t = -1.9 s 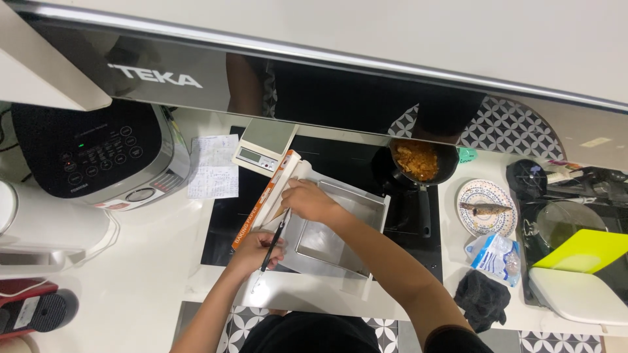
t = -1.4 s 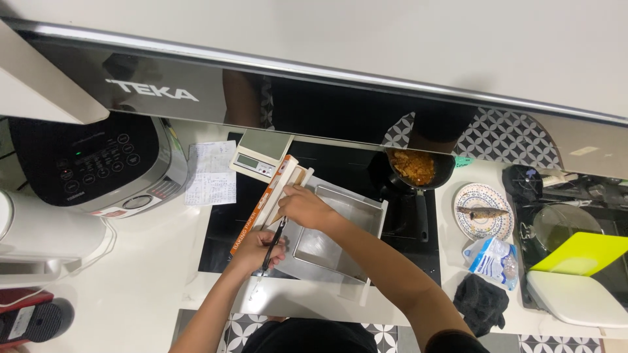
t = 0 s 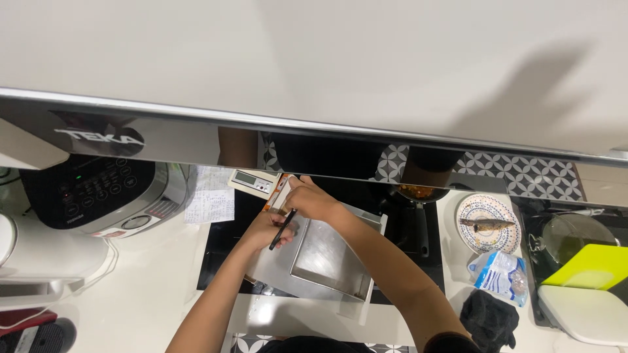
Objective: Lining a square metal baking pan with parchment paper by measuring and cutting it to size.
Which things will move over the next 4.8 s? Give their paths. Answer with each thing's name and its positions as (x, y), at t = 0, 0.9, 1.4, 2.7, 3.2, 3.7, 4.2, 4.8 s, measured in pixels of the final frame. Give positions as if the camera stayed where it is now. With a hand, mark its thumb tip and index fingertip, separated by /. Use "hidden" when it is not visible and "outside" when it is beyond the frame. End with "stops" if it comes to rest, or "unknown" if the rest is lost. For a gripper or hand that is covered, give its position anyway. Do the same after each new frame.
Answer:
scissors with black and green handles: (282, 230) (193, 253) stops
orange baking paper box: (272, 201) (272, 201) (228, 229) hidden hidden outside outside outside
left hand: (292, 233)/(292, 228) (199, 270)/(179, 260) (250, 240)/(243, 239) (249, 351)/(221, 308) outside (200, 330)/(216, 285) outside outside
right hand: (296, 211)/(287, 215) (310, 187)/(314, 177) (302, 210)/(305, 211) (245, 255)/(236, 247) outside/(190, 328) outside/(351, 338) (363, 346)/(363, 324) outside

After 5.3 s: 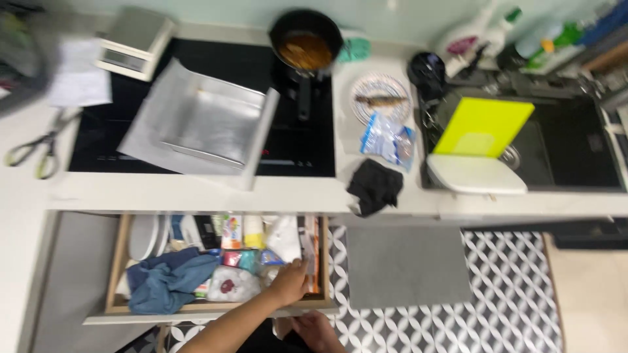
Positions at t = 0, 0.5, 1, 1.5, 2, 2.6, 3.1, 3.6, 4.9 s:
parchment paper sheet: (199, 126) (199, 126) (188, 131) (202, 132) (188, 131) (194, 131) (197, 127) (197, 127) (202, 131)
square metal baking pan: (216, 120) (216, 120) (216, 120) (205, 127) (188, 124) (193, 123) (195, 119) stops
wooden kitchen drawer with gray front: (218, 267) (211, 234) hidden hidden hidden hidden hidden hidden hidden
left hand: (305, 283)/(306, 259) (169, 239)/(169, 225) (140, 122)/(147, 112) (158, 113)/(166, 103) (151, 135)/(152, 117) (155, 131)/(157, 117) (158, 141)/(157, 111) (158, 151)/(156, 109) (158, 153)/(155, 109)
right hand: (304, 314)/(295, 312) (261, 247)/(255, 240) (240, 185)/(239, 178) (255, 145)/(257, 130) (227, 121)/(232, 107) (234, 131)/(231, 108) (233, 146)/(234, 108) (228, 166)/(232, 106) (235, 141)/(235, 122)

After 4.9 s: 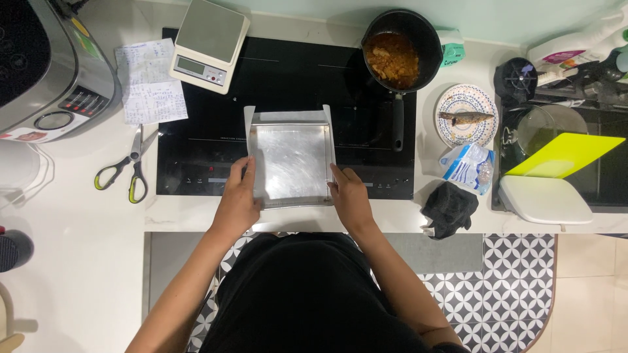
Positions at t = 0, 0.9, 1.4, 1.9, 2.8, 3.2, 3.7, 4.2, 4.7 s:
scissors with black and green handles: (132, 160) (132, 160) (132, 160) (132, 160) (190, 283) (253, 281) (257, 277) (258, 274) (256, 281)
parchment paper sheet: (290, 169) (291, 170) (291, 193) (293, 213) (281, 215) (287, 213) (290, 209) stops
square metal baking pan: (291, 164) (291, 166) (291, 193) (290, 217) (284, 220) stops
left hand: (257, 204)/(252, 157) (254, 205)/(250, 161) (253, 229)/(250, 184) (250, 253)/(249, 210) (203, 293)/(195, 294) (258, 313)/(257, 297) (260, 296)/(261, 281) (260, 291)/(258, 271) (262, 298)/(261, 285)
right hand: (329, 185)/(330, 165) (330, 183)/(335, 179) (330, 211)/(335, 206) (329, 236)/(334, 230) (261, 304)/(260, 301) (259, 261)/(258, 263) (257, 255)/(258, 256) (257, 253)/(257, 254) (267, 253)/(267, 251)

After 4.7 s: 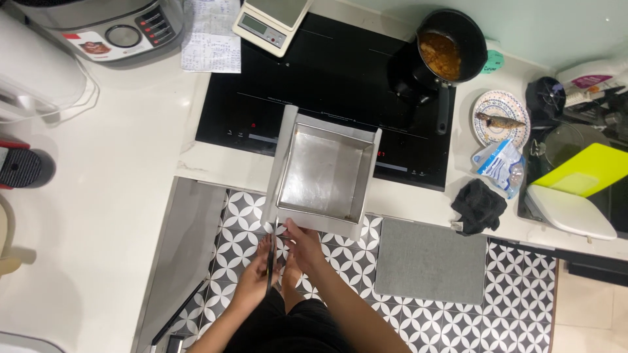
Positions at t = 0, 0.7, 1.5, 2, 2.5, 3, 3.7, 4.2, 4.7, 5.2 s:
scissors with black and green handles: (271, 257) (333, 270) (335, 264) (329, 267) (166, 169) (163, 138) stops
parchment paper sheet: (323, 175) (319, 176) (316, 176) (317, 176) (321, 180) (322, 179) (323, 186) (334, 178) (325, 177) (334, 191)
square metal baking pan: (326, 173) (326, 173) (326, 173) (326, 173) (326, 173) (326, 173) (324, 182) (337, 173) (332, 179) (333, 191)
left hand: (278, 271)/(278, 259) (341, 281)/(334, 270) (341, 277)/(337, 264) (333, 285)/(328, 272) (175, 193)/(149, 176) (274, 219)/(253, 191) (279, 169)/(277, 169) (308, 141)/(306, 141) (352, 152)/(356, 152) (363, 190)/(371, 190)
right hand: (291, 222)/(290, 222) (344, 233)/(341, 238) (343, 235)/(341, 240) (343, 238)/(341, 238) (372, 225)/(378, 224) (375, 213)/(380, 213) (372, 194)/(370, 195) (360, 207)/(370, 196) (285, 229)/(298, 198) (266, 226)/(271, 195)

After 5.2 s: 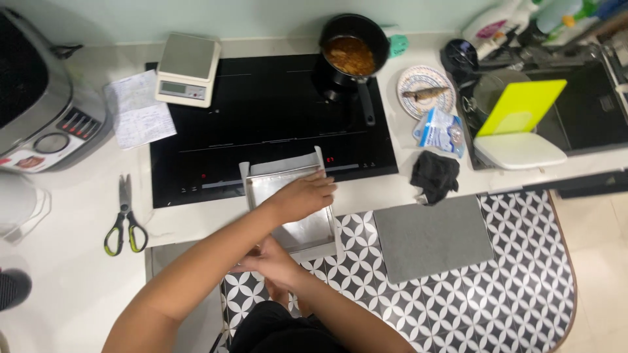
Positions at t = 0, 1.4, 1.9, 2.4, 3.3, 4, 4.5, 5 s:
scissors with black and green handles: (126, 216) (264, 322) (268, 293) (267, 292) (323, 290) (333, 279) (332, 281) (173, 273)
left hand: (317, 199)/(324, 196) (275, 335)/(273, 321) (283, 302)/(278, 290) (284, 300)/(279, 291) (333, 301)/(326, 291) (342, 287)/(335, 277) (343, 287)/(335, 278) (191, 274)/(177, 273)
right hand: (238, 261)/(238, 232) (270, 258)/(272, 260) (270, 259)/(270, 263) (270, 261)/(271, 264) (327, 247)/(327, 249) (330, 248)/(329, 253) (329, 248)/(328, 252) (351, 237)/(362, 227)

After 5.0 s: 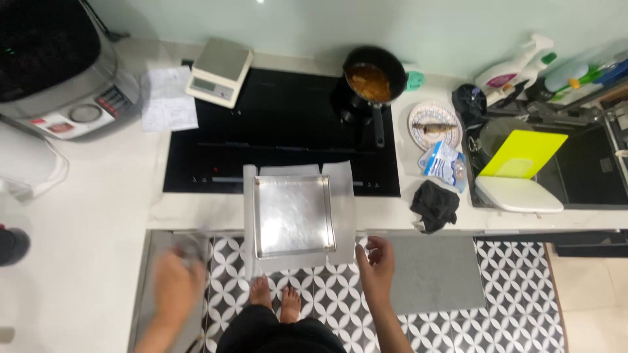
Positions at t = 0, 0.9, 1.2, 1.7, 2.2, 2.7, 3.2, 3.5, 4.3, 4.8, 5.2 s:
scissors with black and green handles: (192, 249) (145, 112) stops
parchment paper sheet: (298, 218) (264, 206) (229, 143) (239, 158) (299, 178) (293, 179) (295, 178) (292, 176) (302, 175) stops
square metal baking pan: (293, 216) (315, 183) (310, 174) (286, 134) (286, 134) (286, 134) (286, 134) (286, 134) hidden hidden hidden
left hand: (199, 263)/(185, 260) (239, 199)/(226, 191) (179, 143)/(177, 135) (169, 128)/(173, 115) (237, 169)/(235, 178) (236, 163)/(233, 178) (247, 166)/(247, 162) (242, 148)/(250, 136) (261, 140)/(266, 139) (260, 132)/(266, 134) (258, 135)/(264, 135)
right hand: (357, 247)/(368, 240) (342, 192)/(343, 186) (340, 173)/(339, 164) (299, 156)/(300, 155) (353, 151)/(363, 138) (307, 128)/(310, 127) (307, 140)/(309, 136) (311, 139)/(310, 134) (309, 132)/(311, 127) (272, 194)/(275, 194) (341, 135)/(365, 117)

